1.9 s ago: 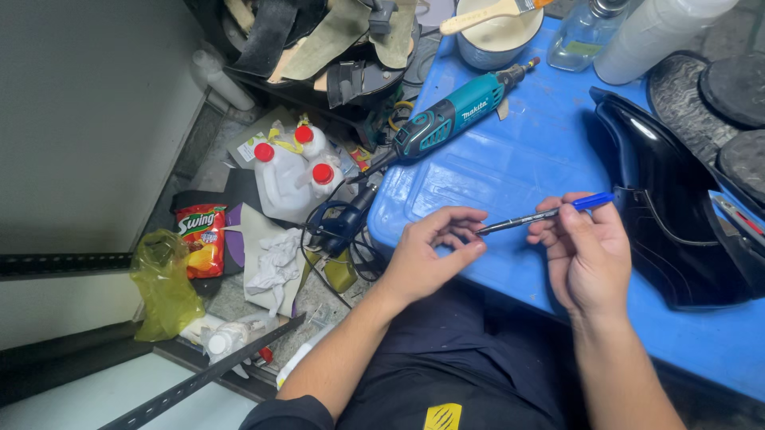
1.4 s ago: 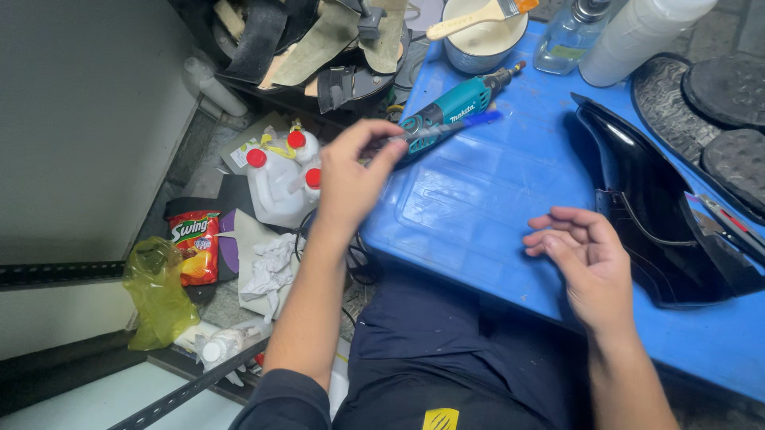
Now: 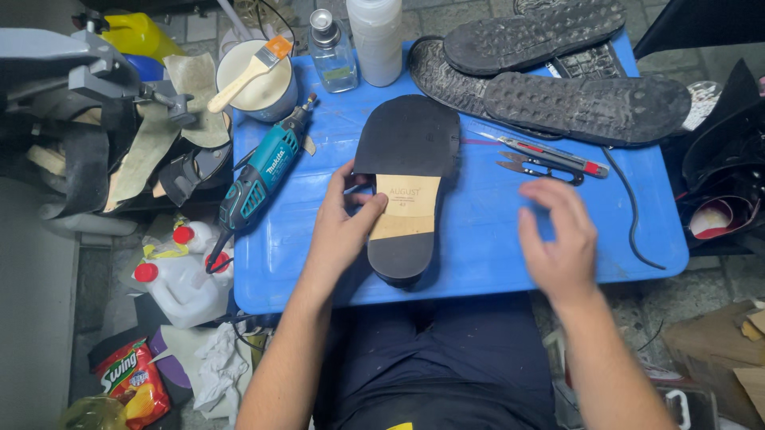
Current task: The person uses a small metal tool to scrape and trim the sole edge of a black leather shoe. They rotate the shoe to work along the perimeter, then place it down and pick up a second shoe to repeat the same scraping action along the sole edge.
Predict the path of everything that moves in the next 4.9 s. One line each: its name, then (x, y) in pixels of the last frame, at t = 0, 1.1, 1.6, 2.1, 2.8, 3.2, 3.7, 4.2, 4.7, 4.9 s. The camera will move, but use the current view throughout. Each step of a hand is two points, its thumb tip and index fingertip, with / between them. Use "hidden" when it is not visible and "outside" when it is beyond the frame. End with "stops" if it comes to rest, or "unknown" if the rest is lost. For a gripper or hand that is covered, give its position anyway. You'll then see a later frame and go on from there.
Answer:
black leather shoe with red lining: (406, 189) (370, 182) (381, 231) (394, 250) (384, 247) (372, 241) (385, 226) (378, 224) (385, 221) (389, 221)
grey and red utility knife: (553, 156) (549, 160) (487, 222) (468, 234) (465, 227) (467, 236) (486, 230) (462, 239) (466, 233) (467, 234)
left hand: (385, 200)/(359, 160) (377, 207)/(346, 126) (351, 261)/(346, 185) (356, 204)/(348, 183) (382, 280)/(379, 216) (392, 266)/(364, 221) (391, 241)/(363, 201) (381, 241)/(357, 203) (396, 244)/(368, 205) (406, 250)/(366, 188)
right hand: (522, 213)/(524, 195) (540, 166)/(556, 159) (459, 207)/(458, 182) (437, 228)/(432, 206) (429, 218)/(430, 195) (455, 222)/(432, 200) (483, 215)/(467, 205) (436, 242)/(429, 220) (440, 232)/(443, 220) (442, 235)/(445, 222)

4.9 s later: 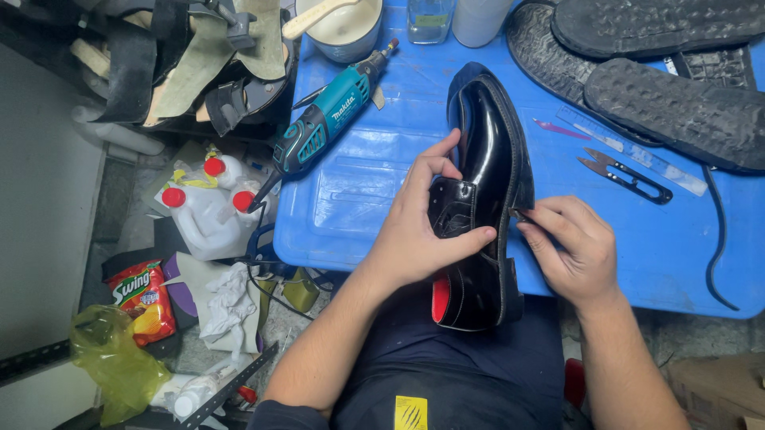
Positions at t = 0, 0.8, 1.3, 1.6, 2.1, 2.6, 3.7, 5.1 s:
grey and red utility knife: (539, 228) (537, 228) (536, 227) (537, 226) (536, 226) (538, 225) (538, 220) (543, 212)
left hand: (486, 236)/(454, 157) (522, 245)/(505, 134) (522, 245)/(506, 135) (521, 247)/(505, 135) (519, 247)/(505, 134) (518, 245)/(504, 134) stops
right hand: (519, 225)/(529, 212) (518, 221)/(524, 210) (518, 218)/(524, 209) (520, 217)/(524, 206) (518, 218)/(523, 205) (518, 213)/(523, 202) (521, 206)/(522, 193) (524, 195)/(525, 185)

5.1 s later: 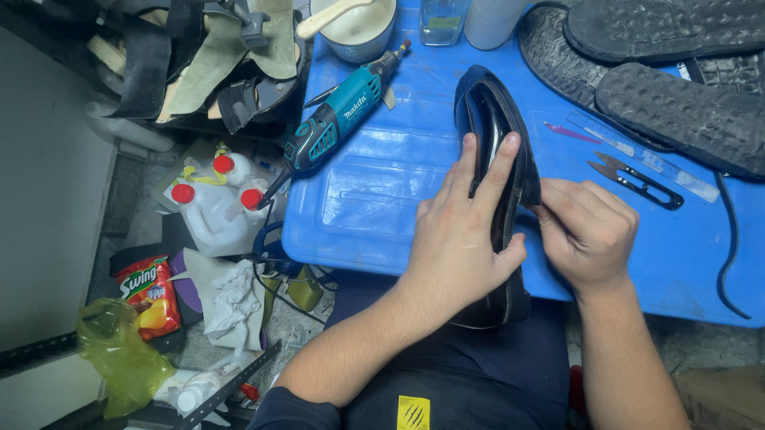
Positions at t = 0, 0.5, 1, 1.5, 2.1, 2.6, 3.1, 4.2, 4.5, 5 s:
black leather shoe with red lining: (493, 199) (492, 200) (492, 200) (487, 215) (485, 217) (486, 219) (486, 219) (486, 223) (485, 250) (473, 258)
grey and red utility knife: (549, 213) (553, 204) (560, 196) (556, 224) (554, 225) (557, 219) (562, 208) (568, 197) (573, 228) (563, 248)
left hand: (519, 244)/(510, 133) (519, 245)/(509, 132) (519, 244)/(511, 132) (493, 260)/(486, 152) (492, 263)/(495, 154) (493, 264)/(495, 156) (492, 262)/(499, 156) (491, 264)/(500, 158) (514, 299)/(497, 200) (485, 160)/(475, 140)
right hand: (530, 196)/(531, 186) (539, 185)/(534, 177) (543, 174)/(538, 168) (535, 209)/(539, 193) (535, 205)/(537, 190) (540, 199)/(539, 184) (547, 194)/(546, 178) (546, 186)/(546, 166) (548, 218)/(547, 199) (540, 238)/(542, 221)

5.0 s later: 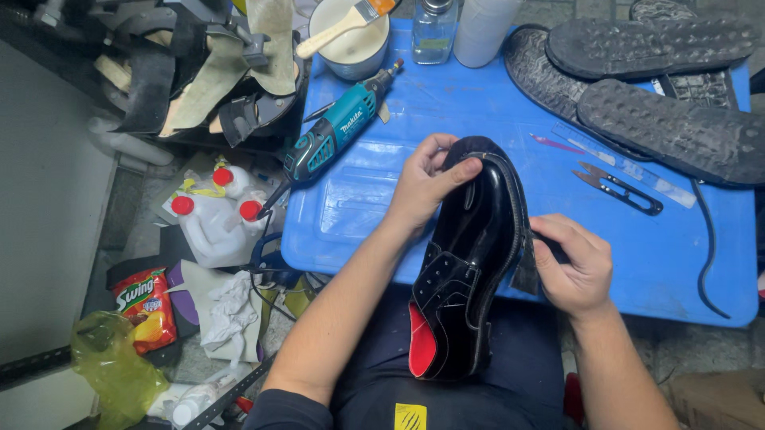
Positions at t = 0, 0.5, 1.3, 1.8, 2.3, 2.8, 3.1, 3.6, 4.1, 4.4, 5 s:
black leather shoe with red lining: (469, 259) (469, 265) (468, 268) (469, 273) (469, 288) (474, 306) (475, 314) stops
grey and red utility knife: (553, 247) (556, 254) (555, 252) (554, 249) (558, 262) (561, 275) (563, 273) (567, 267) (568, 262) (568, 259) (573, 266)
left hand: (478, 166)/(468, 148) (495, 125)/(486, 157) (500, 135)/(481, 164) (503, 140)/(485, 168) (517, 164)/(505, 183) (521, 186)/(505, 204) (526, 194)/(511, 212) (530, 200)/(519, 213) (532, 207)/(522, 219) (535, 208)/(524, 218) (505, 263)/(508, 231)
right hand: (531, 239)/(532, 223) (531, 244)/(535, 229) (530, 240)/(528, 225) (533, 238)/(529, 220) (539, 252)/(536, 234) (542, 263)/(538, 247) (544, 263)/(540, 245) (550, 261)/(547, 241) (552, 262)/(541, 244) (554, 262)/(543, 239) (557, 266)/(545, 247)

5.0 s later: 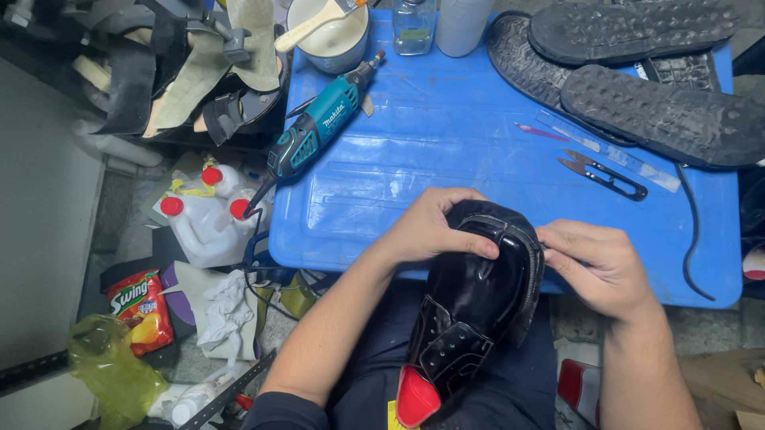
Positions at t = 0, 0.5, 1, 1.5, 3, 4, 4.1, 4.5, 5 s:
grey and red utility knife: (561, 253) (548, 280) (549, 274) (552, 270) (549, 265) (548, 260) stops
left hand: (493, 254)/(496, 222) (486, 279)/(491, 253) (491, 283)/(496, 256) (494, 283)/(495, 258) (499, 288)/(487, 261) (503, 292)/(477, 253) stops
right hand: (545, 255)/(533, 236) (526, 276)/(520, 260) (536, 279)/(519, 256) (538, 275)/(518, 258) (535, 273)/(510, 257) (533, 271)/(505, 255) (532, 270)/(506, 258) (531, 268)/(504, 256) (529, 267)/(500, 252)

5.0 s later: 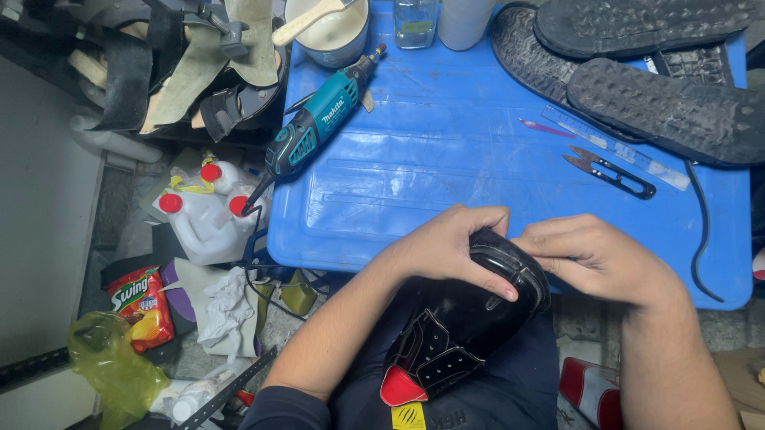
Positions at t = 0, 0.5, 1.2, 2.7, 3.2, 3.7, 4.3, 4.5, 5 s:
black leather shoe with red lining: (465, 315) (465, 317) (465, 316) (465, 319) (465, 313) (496, 200) (504, 191) stops
left hand: (510, 297)/(483, 252) (512, 300)/(484, 251) (494, 279)/(485, 251) (502, 290)/(487, 256) (503, 278)/(491, 247) (582, 243)/(614, 198) (569, 230)/(568, 177) (569, 230)/(565, 180) (572, 231)/(563, 181)
right hand: (535, 269)/(506, 253) (534, 266)/(507, 253) (543, 271)/(514, 256) (535, 266)/(507, 257) (556, 270)/(532, 255) (601, 241)/(603, 225) (607, 236)/(600, 225) stops

